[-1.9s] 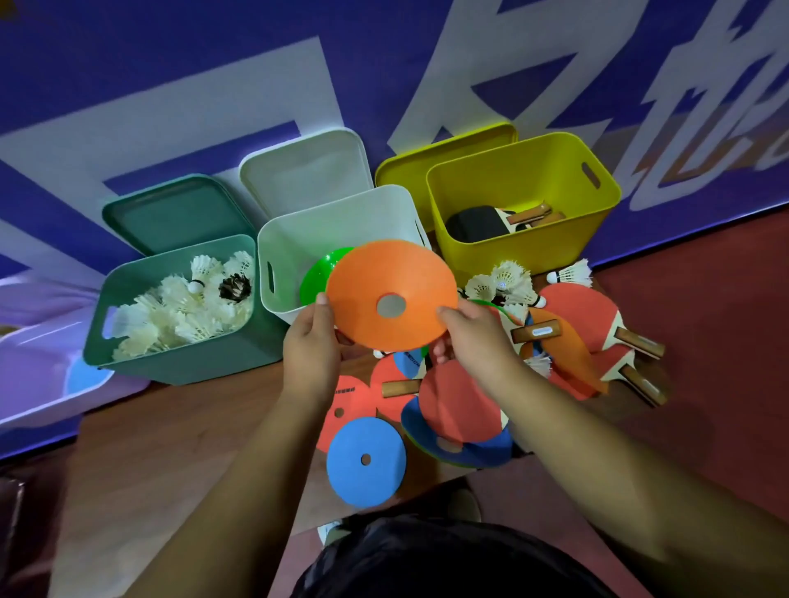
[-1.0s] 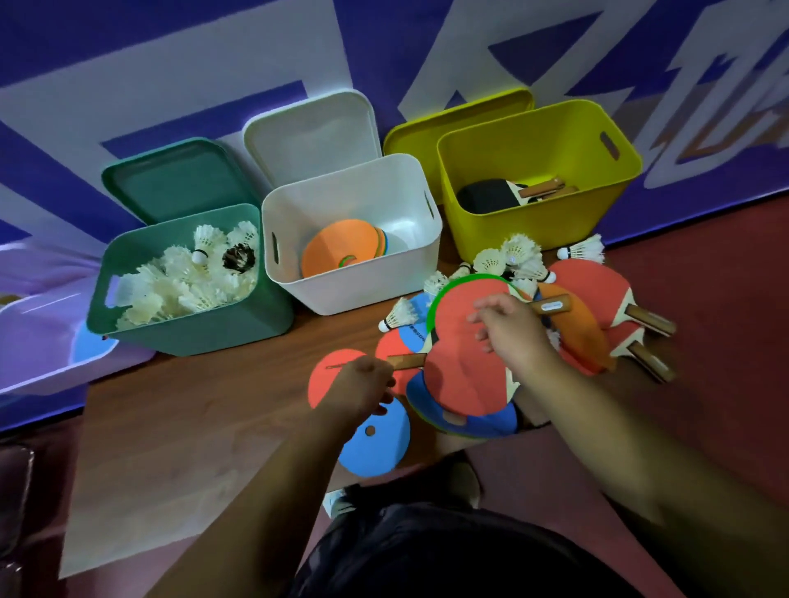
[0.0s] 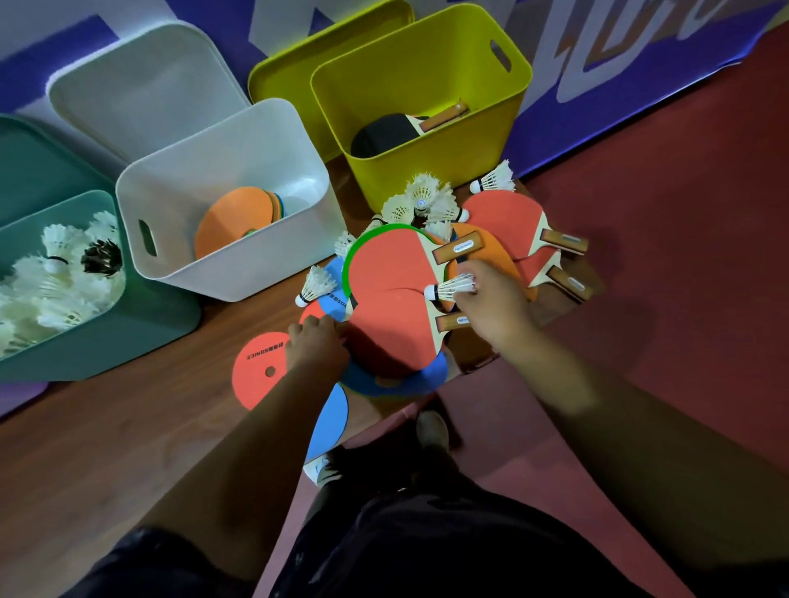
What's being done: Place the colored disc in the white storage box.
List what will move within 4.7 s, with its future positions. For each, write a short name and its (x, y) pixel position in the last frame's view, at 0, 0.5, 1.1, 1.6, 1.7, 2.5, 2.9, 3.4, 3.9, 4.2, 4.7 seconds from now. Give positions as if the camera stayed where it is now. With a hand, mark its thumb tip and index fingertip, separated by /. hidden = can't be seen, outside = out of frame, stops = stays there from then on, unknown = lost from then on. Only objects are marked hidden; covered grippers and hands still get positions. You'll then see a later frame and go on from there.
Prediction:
red table tennis racket: (394, 330) (394, 330) (394, 330) (386, 343) (387, 347) (375, 341) (383, 321) (374, 182) (401, 56) (398, 112) (360, 155)
red table tennis racket: (392, 263) (392, 263) (392, 263) (392, 263) (392, 263) (379, 274) (375, 264) (371, 283) (386, 216) (398, 165) (409, 143)
black-faced table tennis racket: (350, 322) (357, 318) (354, 315) (346, 310) (348, 310) (367, 331) (376, 340) stops
white shuttlecock: (451, 289) (367, 282) (322, 305) stops
left hand: (338, 342)/(329, 327) (336, 341)/(328, 327) (328, 346)/(319, 337) (316, 344)/(317, 340) (317, 347)/(309, 338) (358, 282)/(344, 284) (365, 269)/(342, 265) (363, 276)/(339, 264) (375, 208)/(365, 213) (350, 178)/(345, 180) (335, 160)/(347, 162)
right hand: (464, 294)/(457, 272) (380, 276)/(370, 260) (403, 228)/(387, 219) (434, 337)/(439, 311) (430, 346)/(445, 314) (411, 331)/(426, 344) (417, 304)/(434, 304) (431, 178)/(437, 198) (463, 48)/(457, 66) (443, 41)/(433, 56) (442, 58)/(431, 78)

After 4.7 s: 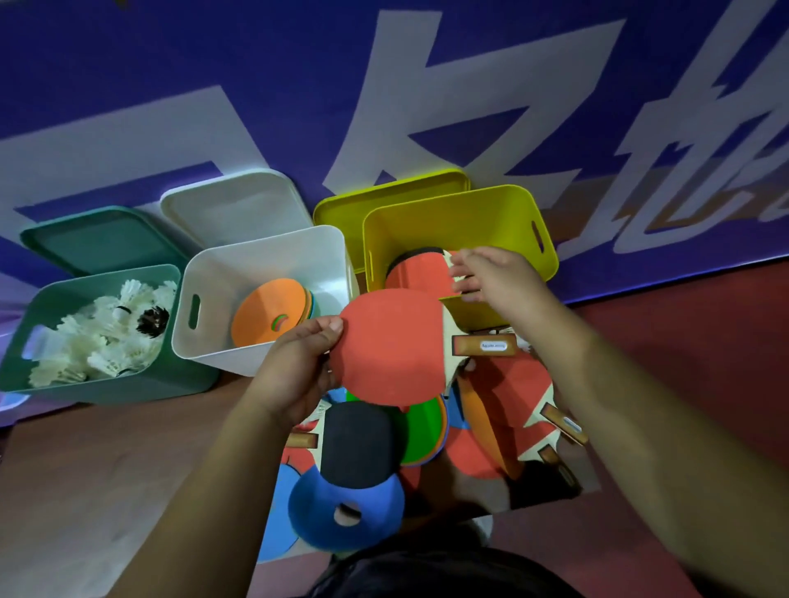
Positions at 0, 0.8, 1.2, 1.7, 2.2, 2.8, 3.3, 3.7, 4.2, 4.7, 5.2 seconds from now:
red table tennis racket: (394, 346) (437, 258) (429, 255) (400, 287) stops
black-faced table tennis racket: (359, 443) (359, 443) (359, 443) (368, 444) (377, 448) (355, 406) (352, 285) (404, 245) (427, 258) (433, 263) (433, 263)
blue and yellow disc cone stack: (346, 509) (346, 509) (346, 509) (346, 509) (346, 509) (346, 509) (346, 509) (346, 509) (346, 509) (346, 509) (355, 493)
green-topped disc cone stack: (413, 425) (413, 425) (413, 425) (413, 425) (413, 425) (413, 425) (413, 425) (413, 425) (413, 425) (413, 425) (401, 411)
left hand: (342, 323)/(351, 328) (342, 299)/(354, 294) (342, 359)/(362, 376) (364, 438)/(350, 414) (369, 456)/(376, 396) (325, 397)/(335, 387) (291, 293)/(300, 279) (341, 294)/(350, 289) (315, 357)/(325, 355) (329, 385)/(335, 384) (327, 447)/(309, 450)
right hand: (463, 255)/(451, 265) (532, 235)/(525, 237) (491, 230)/(490, 233) (461, 286)/(446, 278) (436, 373)/(418, 367) (405, 388)/(391, 389) (372, 331)/(371, 350) (482, 249)/(474, 248) (476, 230)/(477, 239) (454, 293)/(441, 287) (435, 376)/(428, 359)

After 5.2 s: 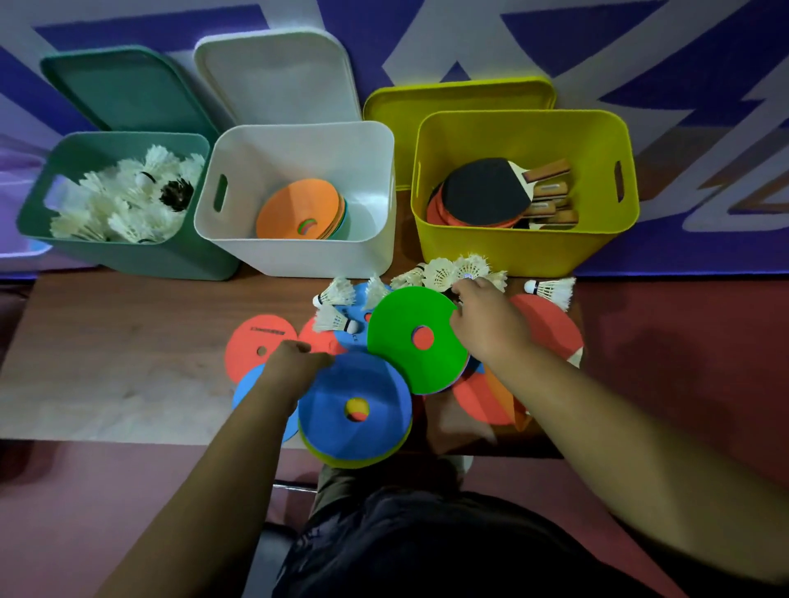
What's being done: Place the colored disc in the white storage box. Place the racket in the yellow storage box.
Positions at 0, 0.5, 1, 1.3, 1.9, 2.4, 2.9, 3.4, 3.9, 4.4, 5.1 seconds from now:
blue and yellow disc cone stack: (355, 408) (359, 409) (341, 385) (318, 356) (275, 302) (279, 186) (288, 217) (288, 217) hidden hidden hidden
green-topped disc cone stack: (420, 339) (418, 342) (406, 334) (408, 313) (418, 302) (380, 293) (373, 225) (310, 180) (295, 210) stops
left hand: (337, 359)/(318, 358) (303, 403)/(311, 394) (288, 374)/(297, 369) (257, 341)/(271, 335) (210, 312)/(225, 302) (209, 217)/(219, 220) (232, 237)/(238, 231) (204, 266)/(212, 264) (238, 269)/(249, 267) (320, 297)/(330, 296) (431, 370)/(435, 377)
right hand: (462, 313)/(459, 294) (439, 323)/(446, 322) (430, 318)/(425, 312) (436, 305)/(431, 298) (448, 299)/(443, 299) (398, 272)/(392, 284) (381, 224)/(370, 228) (288, 185)/(283, 187) (309, 252)/(303, 251) (414, 314)/(405, 307) (552, 407)/(560, 408)

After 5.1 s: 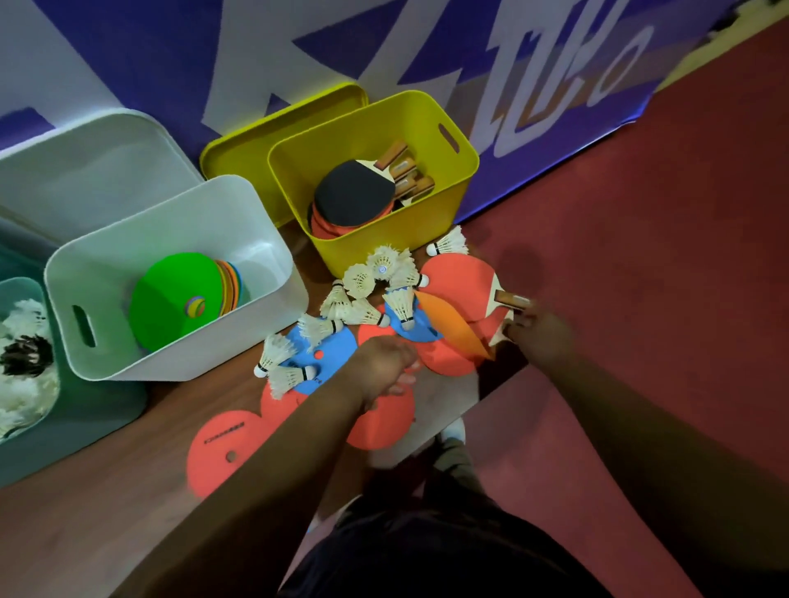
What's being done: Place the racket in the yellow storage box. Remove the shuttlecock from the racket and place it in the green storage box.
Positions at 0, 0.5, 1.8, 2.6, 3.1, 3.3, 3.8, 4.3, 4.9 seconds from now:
red table tennis racket: (460, 285) (457, 286) (356, 176) (359, 187) (359, 187) (359, 187) (359, 187) (359, 187) hidden
red table tennis racket: (488, 325) (488, 325) (488, 325) (472, 311) (474, 287) (473, 263) (390, 176) (357, 164) (360, 183)
light orange disc cone: (454, 327) (484, 344) (448, 323) (446, 329) (455, 329) (457, 321) (429, 318) (312, 313) (224, 286)
left hand: (410, 357)/(415, 360) (483, 314)/(481, 298) (432, 328)/(443, 320) (439, 336)/(449, 330) (439, 340)/(448, 334) (456, 353)/(456, 334) (405, 320)/(405, 322) (274, 335)/(283, 340) (156, 300)/(157, 290)
right hand: (506, 326)/(511, 324) (518, 318)/(526, 306) (419, 146)/(413, 151) (512, 336)/(516, 329) (512, 289)/(522, 288) (516, 245)/(523, 248) (481, 123)/(469, 143) (403, 140)/(393, 143) (372, 210)/(354, 206)

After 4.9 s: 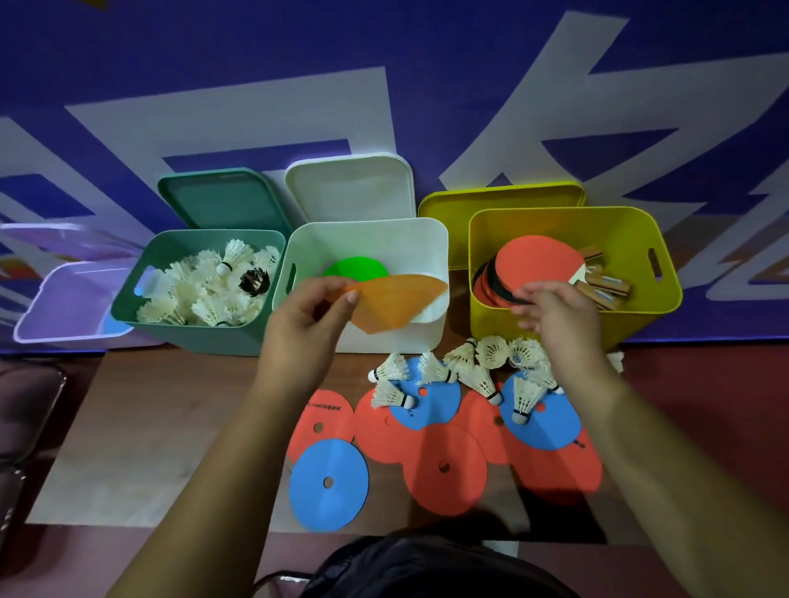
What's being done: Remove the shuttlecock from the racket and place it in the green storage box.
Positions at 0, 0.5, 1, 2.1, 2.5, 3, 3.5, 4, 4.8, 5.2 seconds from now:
light orange disc cone: (388, 301) (350, 286) stops
white shuttlecock: (392, 396) (392, 396) (392, 393) (200, 326) (172, 273) (171, 279) hidden hidden hidden hidden
white shuttlecock: (435, 369) (435, 369) (427, 369) (267, 321) (248, 275) (234, 257) hidden hidden hidden hidden
white shuttlecock: (390, 369) (390, 369) (390, 369) (390, 369) (390, 369) (390, 369) (390, 369) (390, 369) (386, 384) (410, 401)
left hand: (351, 296)/(355, 289) (335, 338)/(347, 325) (368, 422)/(383, 401) (177, 328)/(177, 314) (150, 278)/(151, 262) (160, 296)/(163, 289) (155, 315)/(161, 307) (282, 352)/(288, 351) (367, 401)/(378, 383) (402, 426)/(401, 399)
right hand: (539, 301)/(524, 290) (466, 356)/(448, 348) (429, 385)/(417, 360) (252, 327)/(249, 328) (234, 282)/(231, 284) (220, 257)/(216, 258) (200, 286)/(190, 293) (334, 332)/(324, 333) (503, 418)/(492, 413) (531, 410)/(531, 375)

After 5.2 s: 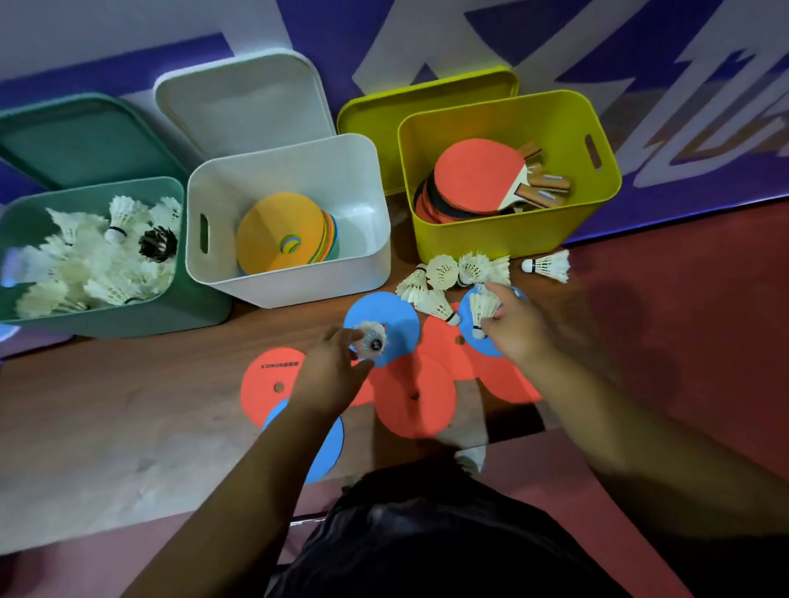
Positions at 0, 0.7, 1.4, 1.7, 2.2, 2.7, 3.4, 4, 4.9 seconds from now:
white shuttlecock: (369, 340) (361, 340) (118, 350) (20, 343) outside outside outside hidden hidden
white shuttlecock: (482, 309) (436, 318) (218, 293) (90, 252) (87, 288) hidden hidden hidden hidden
white shuttlecock: (436, 306) (436, 306) (436, 306) (436, 306) (436, 306) (436, 306) (436, 306) (436, 306) (445, 322)
white shuttlecock: (497, 271) (497, 271) (497, 271) (497, 271) (497, 271) (497, 271) (497, 271) (497, 271) (472, 295)
left hand: (365, 366)/(359, 340) (367, 364)/(350, 349) (135, 371)/(115, 358) (40, 359)/(23, 347) outside outside (126, 335)/(126, 327) (386, 325)/(397, 324) (459, 335)/(453, 322)
right hand: (490, 323)/(485, 288) (443, 321)/(445, 316) (227, 299)/(231, 304) (96, 265)/(105, 271) (103, 271)/(108, 258) (109, 289)/(107, 296) (184, 296)/(168, 304) (452, 327)/(439, 330) (499, 303)/(486, 287)

